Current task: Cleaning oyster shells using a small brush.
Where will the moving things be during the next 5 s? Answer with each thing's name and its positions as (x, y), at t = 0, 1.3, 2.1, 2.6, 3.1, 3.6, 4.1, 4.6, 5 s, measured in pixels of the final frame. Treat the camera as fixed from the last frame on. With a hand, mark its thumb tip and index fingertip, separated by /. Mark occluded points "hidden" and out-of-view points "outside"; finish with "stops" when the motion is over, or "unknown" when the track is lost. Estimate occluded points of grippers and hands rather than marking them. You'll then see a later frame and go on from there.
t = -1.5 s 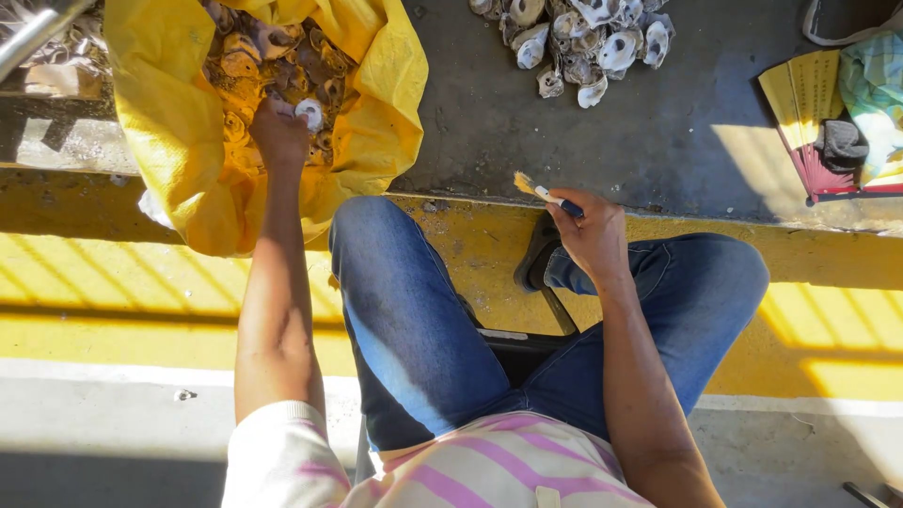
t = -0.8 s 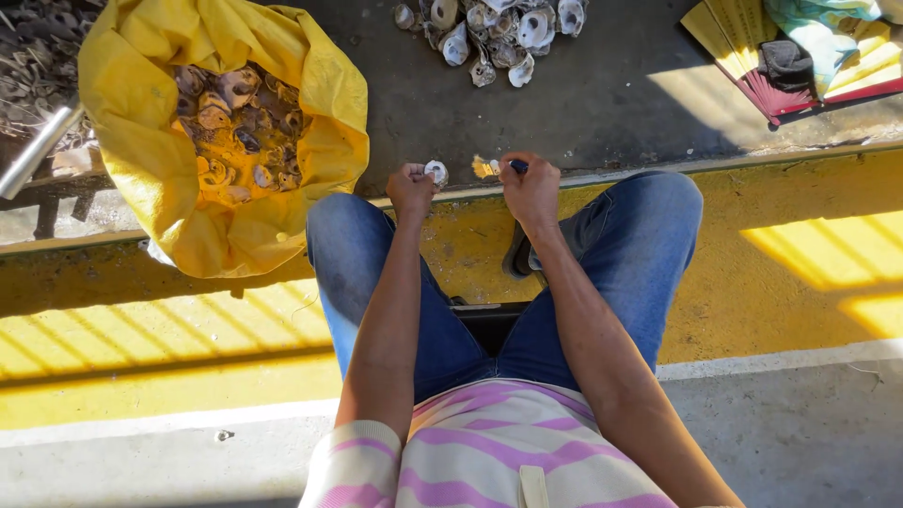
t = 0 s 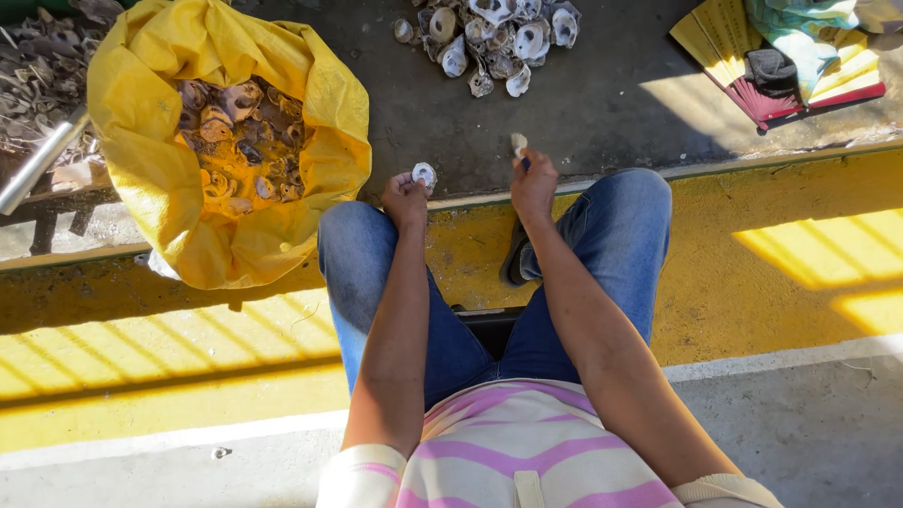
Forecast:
small brush with blue and white handle: (522, 154) (470, 175) (483, 167) (464, 191) (503, 163) (439, 168) (442, 165) (452, 178) (473, 156)
small round white oyster shell: (423, 175) (416, 171) (426, 178) (411, 172) (399, 177) (408, 174) (407, 176) (411, 169) (423, 167)
left hand: (421, 176)/(414, 173) (409, 174)/(406, 170) (421, 181)/(423, 172) (409, 176)/(408, 167) (398, 178)/(396, 177) (409, 176)/(405, 175) (404, 178)/(402, 177) (407, 173)/(406, 169) (420, 168)/(420, 164)
right hand: (516, 158)/(522, 147) (480, 178)/(477, 171) (493, 171)/(491, 166) (473, 185)/(470, 180) (493, 164)/(497, 157) (453, 168)/(451, 154) (449, 183)/(446, 172) (461, 183)/(458, 172) (489, 154)/(485, 149)

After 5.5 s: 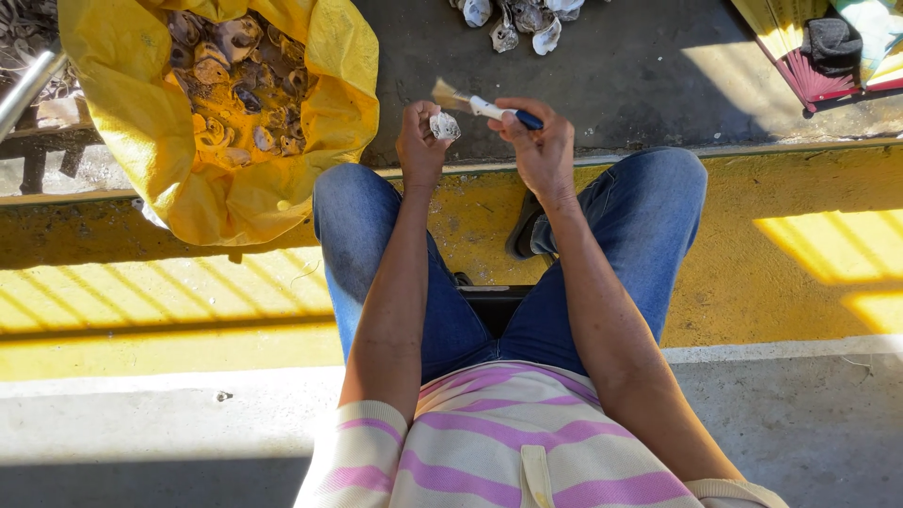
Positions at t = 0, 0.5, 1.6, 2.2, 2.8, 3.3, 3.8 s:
small brush with blue and white handle: (485, 107) (497, 130) (500, 117) (477, 97) (478, 106) (480, 113) (456, 138)
large grey oyster shell: hidden hidden hidden hidden (252, 87) (437, 122) (435, 109)
left hand: (450, 135)/(427, 103) (448, 141)/(438, 113) (253, 108)/(246, 96) (268, 70)/(257, 60) (239, 99)/(240, 102) (416, 109)/(419, 105) (417, 116)/(421, 111)
right hand: (501, 119)/(496, 110) (506, 127)/(504, 123) (511, 122)/(513, 112) (487, 106)/(488, 95) (488, 118)/(487, 104) (488, 144)/(487, 120) (467, 158)/(465, 135)

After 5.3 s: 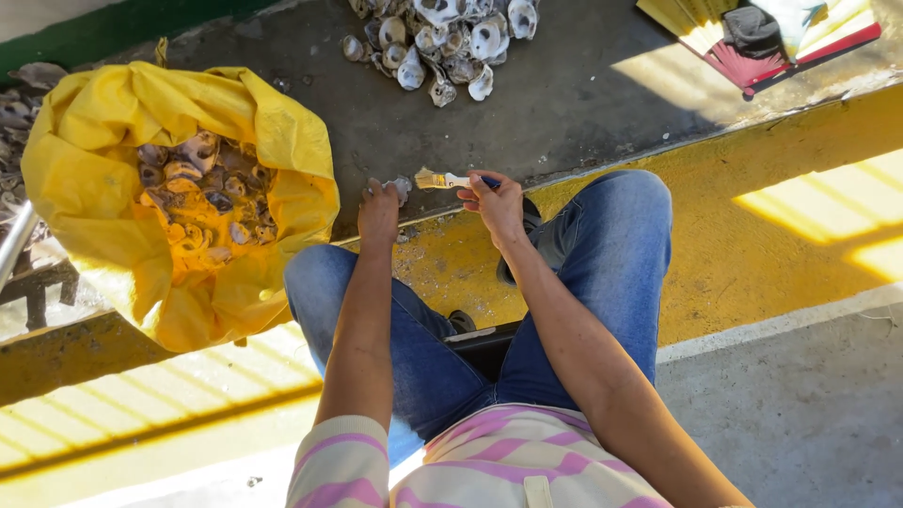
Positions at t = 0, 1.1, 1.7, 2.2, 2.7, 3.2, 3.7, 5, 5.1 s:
small brush with blue and white handle: (456, 181) (420, 186) (410, 178) (425, 233) (431, 203) (419, 224) (434, 193) (462, 192) (456, 202)
large grey oyster shell: (397, 189) (401, 188) (399, 183) (377, 159) (385, 69) stops
small rough oyster shell: hidden hidden hidden hidden hidden hidden (284, 200) (418, 207) (420, 211)
left hand: (391, 198)/(387, 188) (377, 189)/(377, 189) (375, 186)/(376, 186) (359, 162)/(363, 161) (371, 80)/(368, 69) (269, 226)/(262, 220) (270, 195)/(272, 193) (422, 221)/(408, 187) (424, 216)/(408, 185)
right hand: (475, 176)/(472, 172) (434, 202)/(429, 184) (423, 202)/(413, 188) (430, 251)/(424, 238) (434, 227)/(431, 210) (426, 236)/(420, 218) (448, 204)/(444, 188) (479, 175)/(478, 177) (469, 189)/(467, 189)

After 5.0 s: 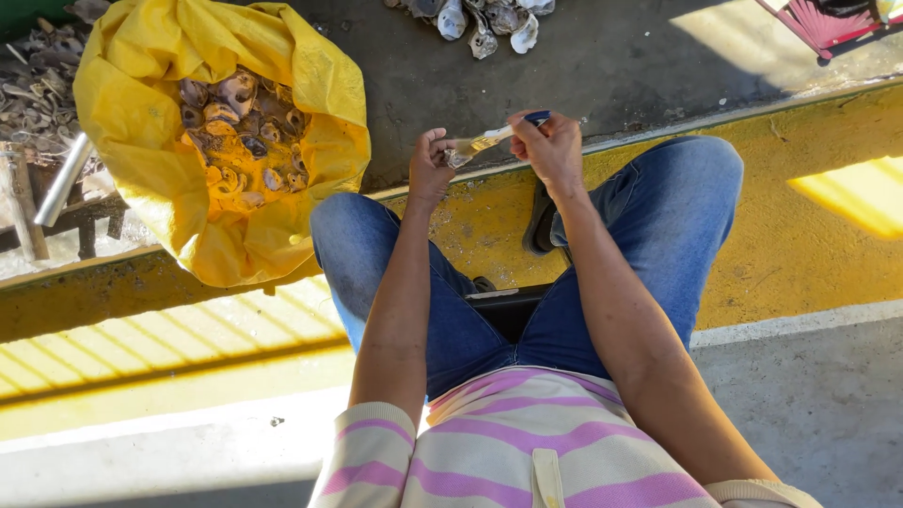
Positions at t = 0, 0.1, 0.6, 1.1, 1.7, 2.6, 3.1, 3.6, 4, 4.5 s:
small brush with blue and white handle: (499, 133) (492, 144) (499, 147) (497, 153) (497, 143) (486, 159) (495, 134) (468, 132) (448, 160) (468, 128)
small rough oyster shell: (454, 154) (455, 158) (453, 164) (448, 167) (454, 165) (443, 165) (438, 158) (425, 136) (404, 134) (399, 142)
left hand: (457, 169)/(446, 132) (460, 164)/(446, 130) (453, 173)/(448, 139) (452, 173)/(445, 142) (451, 179)/(445, 146) (445, 175)/(442, 143) (434, 152)/(436, 151) (415, 135)/(417, 135) (392, 131)/(397, 130) (380, 142)/(392, 144)
right hand: (519, 115)/(518, 119) (508, 131)/(506, 131) (511, 144)/(506, 143) (508, 148)/(503, 148) (513, 143)/(507, 138) (496, 150)/(493, 150) (510, 124)/(510, 128) (473, 152)/(474, 137) (468, 157)/(471, 143) (486, 133)/(481, 127)

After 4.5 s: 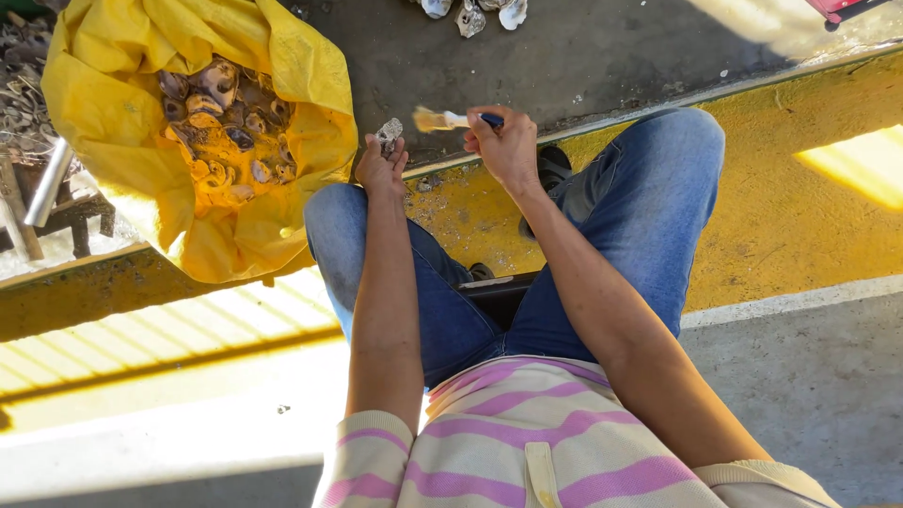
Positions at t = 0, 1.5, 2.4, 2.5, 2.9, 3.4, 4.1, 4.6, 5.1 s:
small brush with blue and white handle: (457, 120) (467, 143) (473, 128) (473, 127) (470, 142) (464, 141) (481, 150) (460, 155) (497, 142)
small white and tan oyster shell: hidden hidden (330, 131) (384, 129) (431, 152) (435, 151) (433, 140) stops
left hand: (368, 135)/(381, 137) (302, 166)/(290, 151) (318, 130)/(317, 130) (372, 128)/(374, 128) (420, 156)/(421, 152) (425, 157)/(425, 152) (424, 143)/(424, 138) stops
right hand: (476, 125)/(471, 119) (477, 148)/(476, 134) (493, 127)/(491, 118) (499, 125)/(494, 116) (487, 141)/(485, 133) (473, 151)/(474, 137) (493, 151)/(493, 141) (480, 160)/(477, 148) (511, 139)/(511, 131)

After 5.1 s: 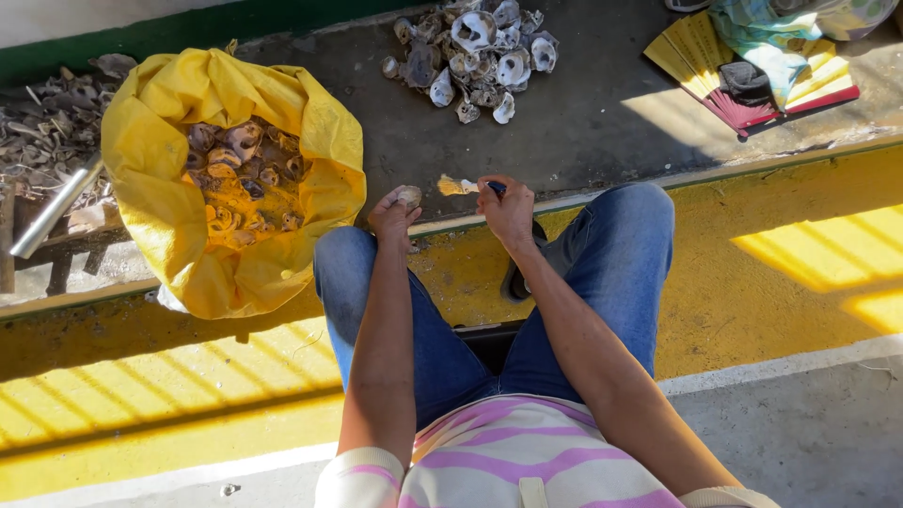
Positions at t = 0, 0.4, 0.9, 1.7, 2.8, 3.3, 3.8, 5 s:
small brush with blue and white handle: (470, 186) (452, 189) (463, 189) (440, 227) (454, 209) (446, 210) (449, 201) (467, 167)
yellow sack of shells: (233, 181) (233, 181) (233, 181) (233, 181) (233, 181) (184, 229) (251, 188) (262, 188)
left hand: (405, 198)/(406, 188) (401, 202)/(404, 193) (397, 200)/(399, 190) (403, 204)/(406, 196) (240, 120)/(235, 126) (150, 174)/(154, 171) (260, 133)/(250, 126) (401, 178)/(390, 157)
right hand: (481, 183)/(481, 179) (471, 185)/(467, 181) (477, 185)/(474, 182) (449, 220)/(447, 212) (463, 215)/(462, 203) (456, 212)/(453, 202) (455, 207)/(454, 195) (488, 169)/(486, 158)

